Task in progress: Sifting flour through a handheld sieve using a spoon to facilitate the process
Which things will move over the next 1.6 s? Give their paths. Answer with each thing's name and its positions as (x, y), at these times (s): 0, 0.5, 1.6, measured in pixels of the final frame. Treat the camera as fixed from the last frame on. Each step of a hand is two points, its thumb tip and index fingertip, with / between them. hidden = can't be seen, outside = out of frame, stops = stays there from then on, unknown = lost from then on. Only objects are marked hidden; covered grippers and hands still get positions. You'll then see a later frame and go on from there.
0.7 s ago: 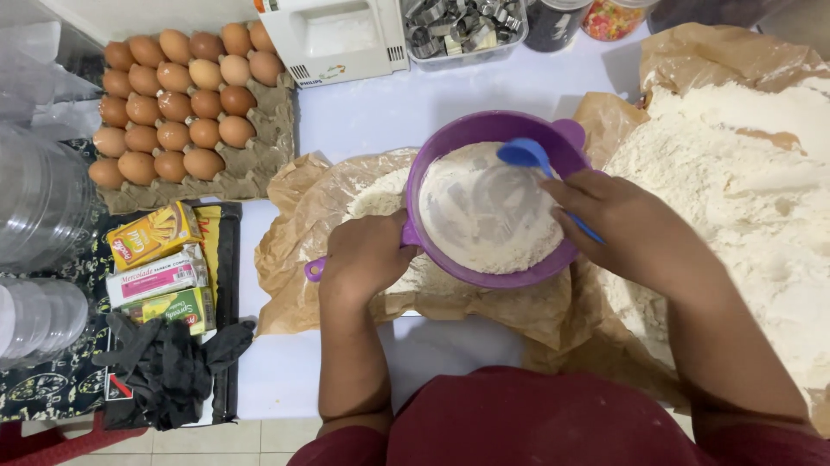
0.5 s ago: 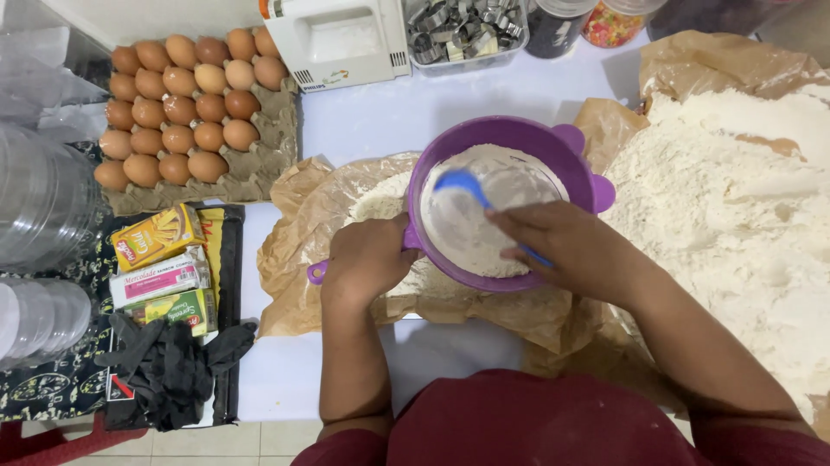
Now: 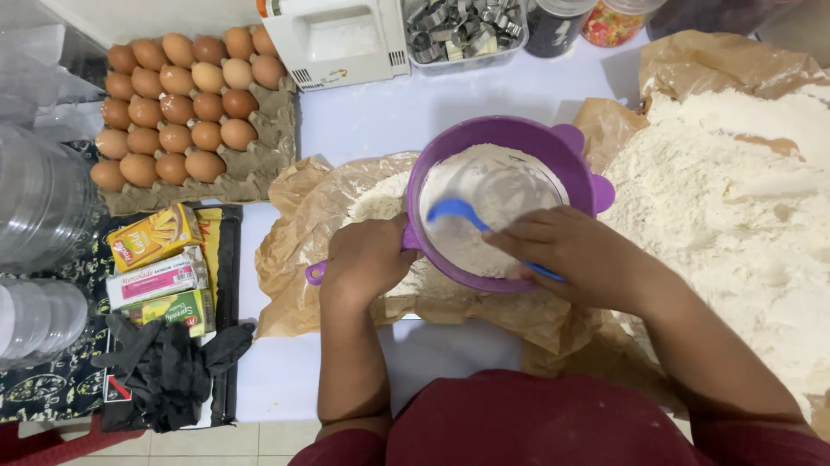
blue plastic spoon: (484, 228) (517, 239) (573, 203)
right hand: (515, 275)/(489, 231) (552, 277)/(517, 242) (585, 254)/(562, 217)

